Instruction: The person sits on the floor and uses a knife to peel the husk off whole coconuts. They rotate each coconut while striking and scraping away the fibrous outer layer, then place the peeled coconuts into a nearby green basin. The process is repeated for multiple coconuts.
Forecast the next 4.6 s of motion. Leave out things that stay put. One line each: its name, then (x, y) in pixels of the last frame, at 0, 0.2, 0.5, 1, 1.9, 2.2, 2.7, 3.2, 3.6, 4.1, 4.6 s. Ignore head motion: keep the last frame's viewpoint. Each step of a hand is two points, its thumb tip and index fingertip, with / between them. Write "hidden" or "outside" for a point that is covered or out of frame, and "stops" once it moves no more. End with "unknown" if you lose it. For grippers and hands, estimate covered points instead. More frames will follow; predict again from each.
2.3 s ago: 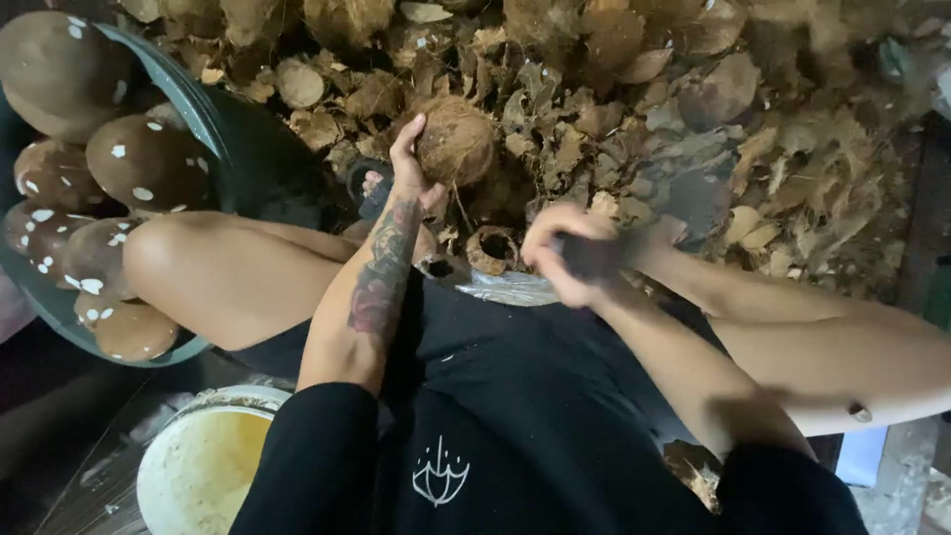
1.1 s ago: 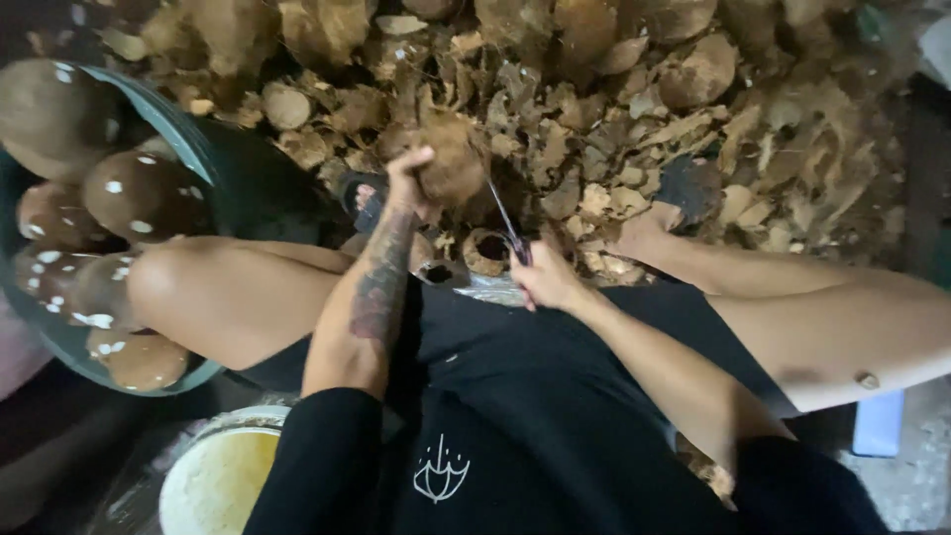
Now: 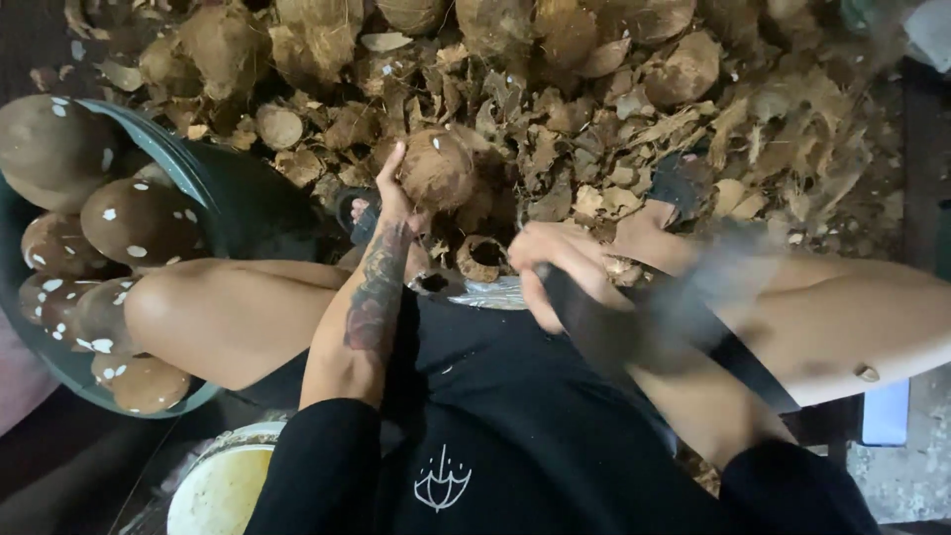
coconut with white-chipped brown surface: (437, 169) (433, 157) (435, 165) (434, 152) (443, 149) (440, 161) (433, 154) (424, 146) (432, 153) (437, 165) (434, 155)
curved knife with purple handle: (654, 315) (524, 222) (679, 209) (589, 159) (528, 215) (623, 167) (530, 195) (529, 203) (507, 197) (672, 318) (693, 225)
left hand: (401, 139)/(431, 140) (385, 128)/(425, 123) (398, 136)/(426, 130) (388, 121)/(423, 119) (403, 126)/(430, 119) (413, 140)/(434, 137) (378, 118)/(424, 111) (369, 112)/(417, 108) (392, 126)/(421, 122) (402, 130)/(432, 134) (399, 122)/(429, 127)
right hand: (521, 282)/(529, 286) (526, 270)/(530, 274) (534, 263)/(536, 273) (540, 226)/(545, 236) (526, 261)/(529, 273) (538, 247)/(544, 264) (533, 241)/(537, 254) (532, 251)/(535, 262) (524, 246)/(531, 256) (536, 250)/(540, 249) (538, 251)/(540, 260)

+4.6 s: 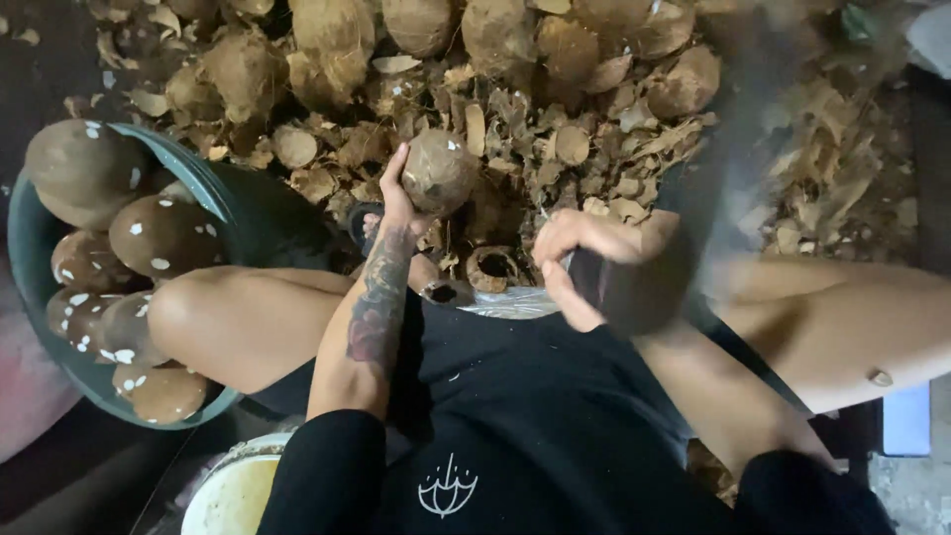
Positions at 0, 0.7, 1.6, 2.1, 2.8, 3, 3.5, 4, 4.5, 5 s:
curved knife with purple handle: (691, 230) (726, 358) (509, 225) (505, 196) (568, 198) (514, 208) (741, 329) (623, 185) (540, 193) (539, 207)
left hand: (404, 140)/(434, 144) (417, 145)/(424, 128) (411, 136)/(441, 137) (416, 131)/(427, 132) (426, 145)/(431, 129) (414, 140)/(438, 142) (410, 142)/(439, 153) (400, 125)/(432, 137) (412, 142)/(439, 147) (370, 135)/(418, 126)
right hand: (539, 260)/(542, 269) (530, 289)/(536, 297) (517, 268)/(522, 270) (514, 265)/(517, 269) (516, 327)/(521, 320) (520, 273)/(519, 276) (533, 250)/(529, 252) (539, 242)/(545, 249) (531, 259)/(538, 264) (539, 267)/(540, 272)

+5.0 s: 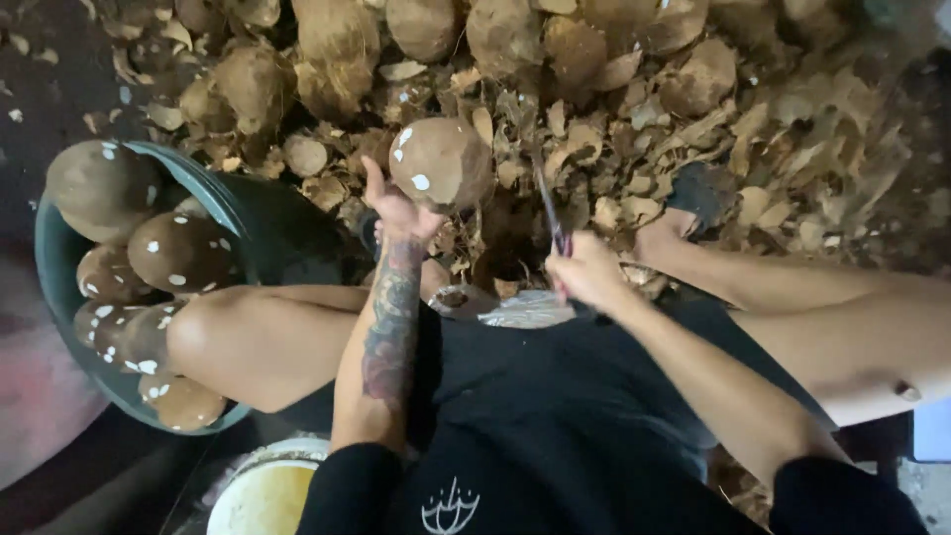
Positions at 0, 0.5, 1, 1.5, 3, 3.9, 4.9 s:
curved knife with purple handle: (550, 211) (555, 232) (497, 201) (483, 210) (510, 220) (742, 306) (542, 199)
left hand: (380, 141)/(428, 130) (406, 144)/(429, 143) (445, 155)/(436, 133) (421, 147)/(438, 124) (413, 148)/(433, 141) (407, 144)/(437, 150) (386, 131)/(420, 128)
right hand: (550, 271)/(551, 277) (541, 278)/(543, 282) (531, 263)/(539, 276) (499, 287)/(515, 287) (528, 292)/(535, 295) (545, 265)/(537, 277) (538, 258)/(552, 270)

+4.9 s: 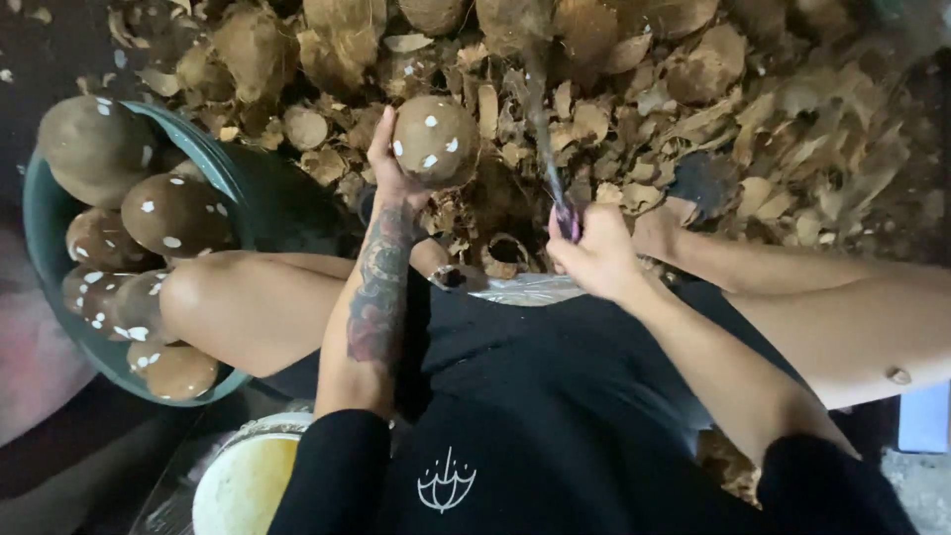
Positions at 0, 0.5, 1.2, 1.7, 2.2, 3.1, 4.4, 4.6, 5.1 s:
coconut with white-chipped brown surface: (434, 143) (454, 155) (458, 166) (440, 155) (436, 159) (465, 152) (439, 172) (433, 158) (467, 152)
curved knife with purple handle: (553, 178) (513, 215) (548, 183) (501, 203) (683, 346) (515, 201) (769, 311) (505, 217) (780, 308)
left hand: (395, 107)/(428, 106) (412, 129)/(440, 125) (418, 135)/(445, 130) (410, 122)/(438, 127) (402, 121)/(434, 126) (430, 139)/(438, 106) (401, 132)/(430, 137) (399, 121)/(424, 123) (445, 115)/(459, 128)
right hand: (547, 239)/(561, 251) (525, 284)/(541, 287) (534, 263)/(539, 267) (531, 267)/(529, 258) (534, 267)/(540, 263) (514, 270)/(525, 275) (552, 265)/(559, 277) (530, 279)/(534, 257) (559, 253)/(564, 268)

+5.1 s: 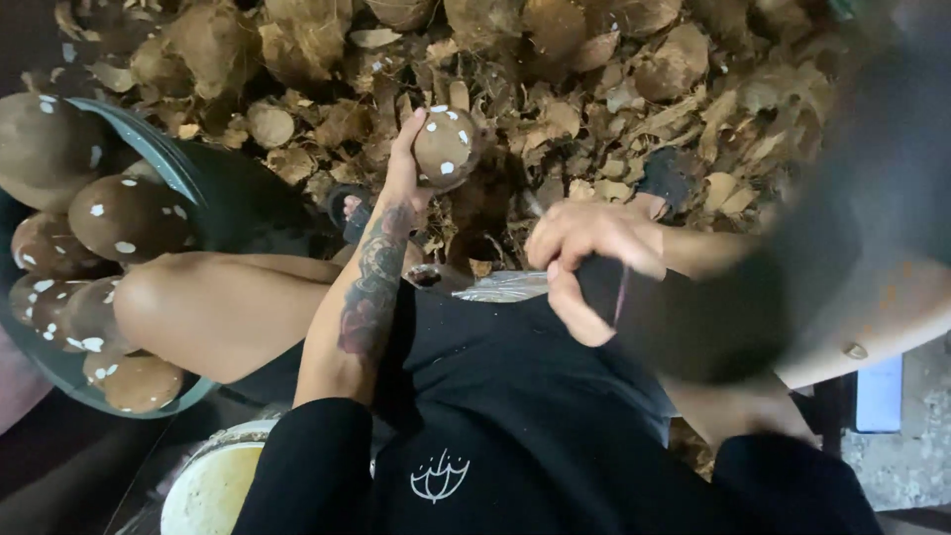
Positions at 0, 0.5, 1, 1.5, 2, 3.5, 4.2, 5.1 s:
coconut with white-chipped brown surface: (446, 146) (437, 146) (430, 140) (434, 141) (429, 140) (423, 156) (414, 150) (440, 165)
curved knife with purple handle: (758, 297) (564, 164) (523, 180) (539, 215) (515, 216) (537, 173) (500, 200) (515, 140)
left hand: (423, 108)/(437, 122) (404, 112)/(432, 120) (389, 111)/(428, 111) (385, 115)/(428, 111) (384, 115)/(417, 112) (378, 109)/(423, 109) (367, 129)/(402, 120) (408, 134)/(433, 134)
right hand: (542, 247)/(547, 261) (517, 250)/(525, 270) (527, 249)/(531, 265) (524, 257)/(525, 266) (505, 261)/(510, 277) (530, 235)/(532, 229) (495, 256)/(503, 239) (530, 195)/(543, 171)

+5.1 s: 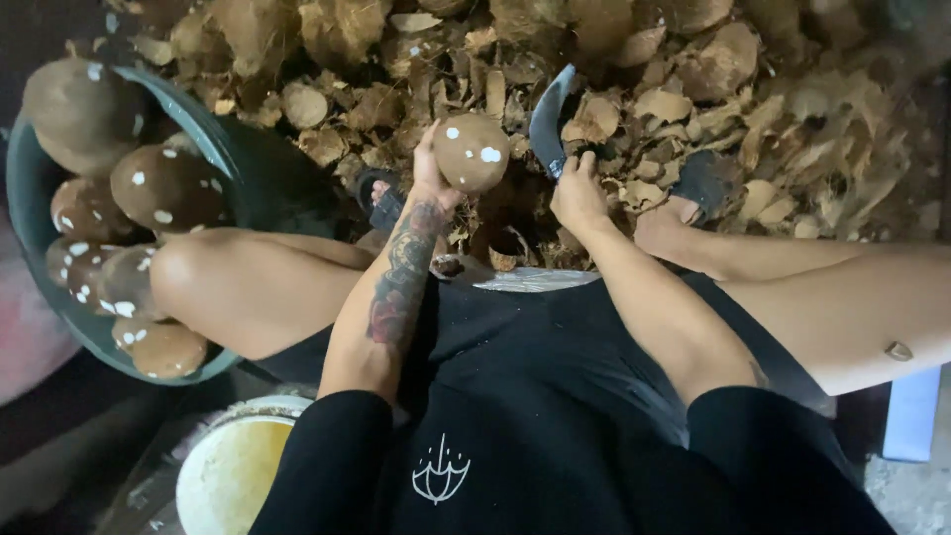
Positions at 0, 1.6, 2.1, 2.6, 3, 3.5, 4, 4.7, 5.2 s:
coconut with white-chipped brown surface: (470, 152) (129, 289) (112, 282) (112, 282) (112, 282) (112, 282) (112, 282) hidden hidden
curved knife with purple handle: (547, 131) hidden (567, 195) stops
round brown fibrous coconut: (253, 36) (253, 36) (253, 36) (253, 36) (257, 27) outside outside (501, 75) (513, 95)
elongated tan fibrous coconut: (342, 21) (342, 21) (342, 21) (342, 21) (336, 15) outside (691, 37) (634, 98) (652, 97)
left hand: (440, 118)/(464, 120) (65, 313)/(117, 280) unknown
right hand: (558, 188)/(573, 165) (159, 205)/(77, 173) unknown

